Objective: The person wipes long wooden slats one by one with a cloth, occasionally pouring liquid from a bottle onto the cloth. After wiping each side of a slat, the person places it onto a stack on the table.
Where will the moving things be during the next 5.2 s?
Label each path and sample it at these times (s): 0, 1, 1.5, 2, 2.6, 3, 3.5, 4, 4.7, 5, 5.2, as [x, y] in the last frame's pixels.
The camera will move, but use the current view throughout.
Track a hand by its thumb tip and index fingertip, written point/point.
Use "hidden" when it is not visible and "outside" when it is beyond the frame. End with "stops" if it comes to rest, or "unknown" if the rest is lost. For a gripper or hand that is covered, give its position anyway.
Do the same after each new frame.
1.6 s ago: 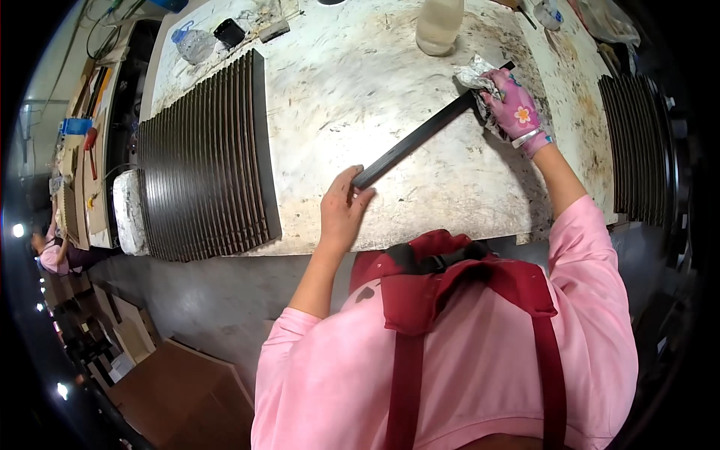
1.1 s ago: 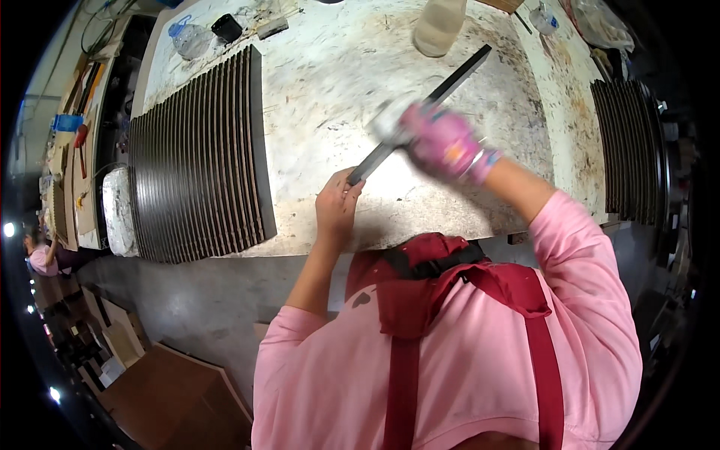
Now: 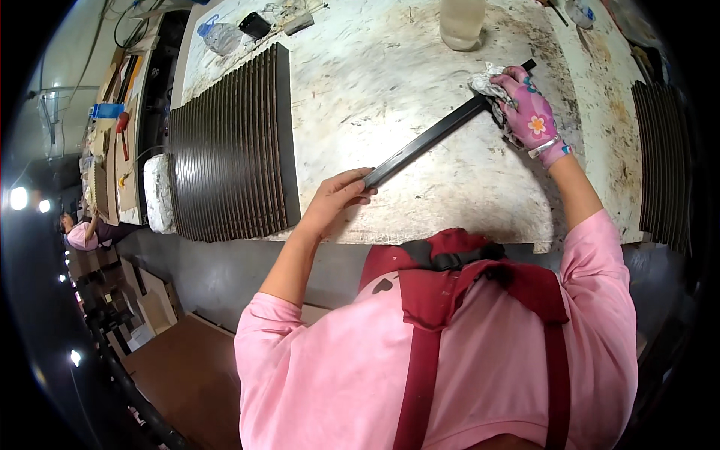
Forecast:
long dark wooden slat: [449, 124] [450, 122] [448, 120] [451, 122] [445, 131] [451, 128] [453, 126] [455, 134] [443, 140] [446, 134] [449, 135]
stained white cloth: [491, 89] [491, 86] [489, 84] [384, 139] [365, 167] [370, 160] [552, 81] [445, 118] [525, 79] [483, 90] [396, 155]
left hand: [362, 183]/[369, 170] [398, 157]/[404, 151] [392, 158]/[398, 152] [385, 188]/[378, 172] [380, 185]/[377, 170] [374, 186]/[371, 176] [369, 185]/[364, 173] [378, 189]/[385, 187] [375, 194]/[375, 188] [389, 203]/[374, 171] [390, 205]/[376, 175]
right hand: [502, 102]/[493, 81] [501, 103]/[496, 81] [497, 101]/[494, 82] [406, 155]/[408, 150] [391, 195]/[380, 186] [384, 181]/[374, 171] [555, 70]/[561, 64] [452, 138]/[445, 118] [525, 89]/[524, 79] [493, 98]/[495, 82] [415, 169]/[410, 156]

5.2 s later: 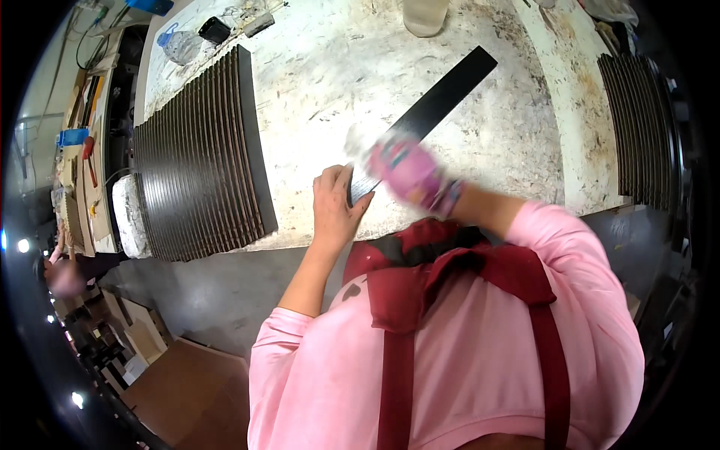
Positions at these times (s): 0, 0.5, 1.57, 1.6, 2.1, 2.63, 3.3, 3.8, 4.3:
stained white cloth: [367, 147] [421, 83] [418, 83] [417, 83] [417, 82] [340, 167] [454, 57] [487, 53] [480, 52]
left hand: [365, 200]/[349, 171] [366, 166]/[353, 152] [372, 174]/[362, 147] [372, 173]/[362, 147] [375, 172]/[365, 140] [358, 200]/[343, 174] [354, 202]/[337, 175] [388, 137]/[373, 101] [446, 101]/[436, 79]
right hand: [387, 160]/[381, 147] [428, 97]/[431, 86] [425, 99]/[429, 88] [424, 99]/[429, 88] [424, 99]/[427, 86] [371, 173]/[363, 160] [471, 77]/[472, 72] [485, 72]/[493, 61] [475, 73]/[485, 64]

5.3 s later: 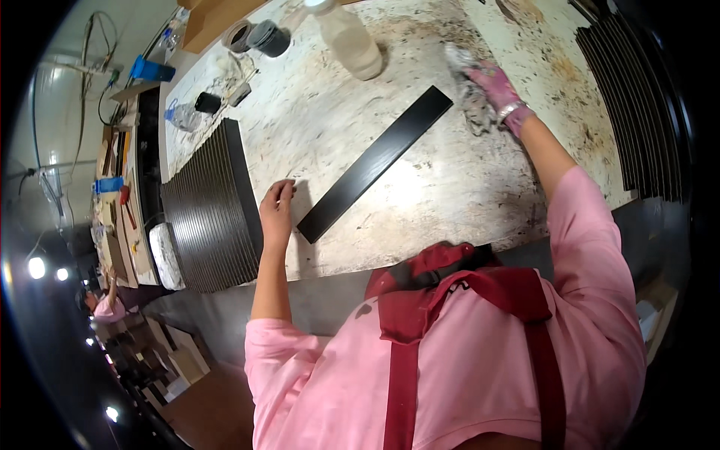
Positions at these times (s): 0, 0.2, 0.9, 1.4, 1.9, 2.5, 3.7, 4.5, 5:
long dark wooden slat: [376, 161] [373, 163] [495, 149] [594, 112] [597, 106] stops
long dark wooden slat: [246, 195] [246, 195] [246, 195] [238, 202] [239, 206] [375, 177] [375, 173] [379, 166] [379, 165]
stained white cloth: [471, 87] [474, 125] [444, 179] [444, 179] [444, 179] [490, 167] [435, 118] [383, 125] [383, 126]
left hand: [295, 189]/[295, 183] [342, 213]/[320, 190] [305, 197]/[283, 169] [252, 230]/[228, 222] [245, 235]/[231, 232] [332, 224]/[331, 213] [341, 240]/[319, 219] [326, 205]/[323, 206] [327, 204]/[322, 205]
right hand: [458, 71]/[468, 63] [468, 107]/[468, 99] [529, 186]/[535, 136] [590, 127]/[596, 113] [538, 108]/[546, 88] [482, 164]/[479, 142] [439, 119]/[433, 101] [394, 141]/[393, 125] [394, 141]/[393, 125]

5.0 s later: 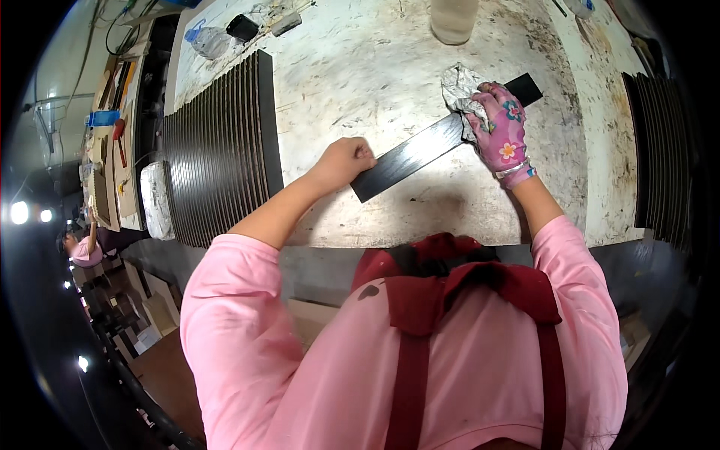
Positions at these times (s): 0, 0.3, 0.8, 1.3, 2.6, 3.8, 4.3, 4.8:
long dark wooden slat: [446, 135] [446, 135] [445, 136] [444, 137] [445, 139] [440, 140] [434, 142] [430, 144]
stained white cloth: [465, 96] [463, 94] [462, 93] [462, 93] [464, 92] [462, 90] [365, 172] [346, 175]
left hand: [373, 163]/[367, 163] [372, 164]/[367, 165] [373, 163]/[369, 164] [371, 165]/[366, 166] [380, 161]/[374, 161] [382, 157]/[373, 156] [376, 201]/[359, 177] [371, 199]/[354, 174]
right hand: [471, 115]/[475, 98] [471, 114]/[475, 97] [471, 113]/[475, 96] [474, 110]/[478, 95] [475, 109]/[479, 93] [476, 107]/[481, 91] [393, 182]/[389, 163] [372, 188]/[366, 172]

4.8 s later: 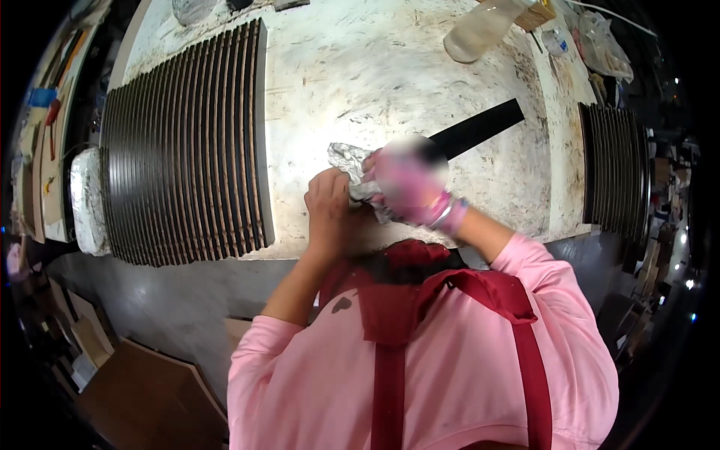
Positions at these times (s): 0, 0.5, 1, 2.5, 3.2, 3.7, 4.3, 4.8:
stained white cloth: [359, 173] [454, 124] [452, 126] [472, 126] [521, 106] [501, 107] [526, 94] [543, 121]
left hand: [366, 202]/[352, 174] [377, 167]/[361, 164] [362, 160]/[355, 164] [339, 186]/[331, 168] [359, 207]/[353, 174] [370, 209]/[358, 170] [380, 203]/[367, 170] [374, 206]/[360, 175]
right hand: [379, 189]/[375, 172] [460, 148]/[462, 133] [454, 150]/[458, 134] [475, 120]/[476, 109] [524, 111]/[530, 101] [501, 118]/[506, 108] [517, 93]/[524, 87] [550, 120]/[553, 113]

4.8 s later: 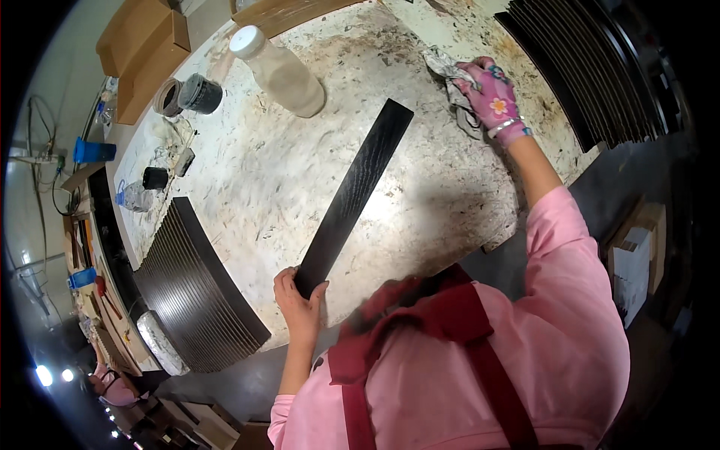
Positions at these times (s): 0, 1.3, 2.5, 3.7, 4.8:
stained white cloth: [454, 84] [461, 151] [431, 173] [355, 204] [415, 71]
clear bottle with white cap: [281, 74] [287, 62] [318, 157] [279, 98] [279, 98]
left hand: [323, 285]/[296, 270] [314, 79]/[276, 55] [309, 159]/[349, 126] [341, 266]/[312, 234] [338, 267]/[312, 236]
right hand: [460, 79]/[462, 65] [489, 143]/[477, 137] [468, 156]/[442, 146] [362, 196]/[355, 190] [416, 81]/[414, 77]

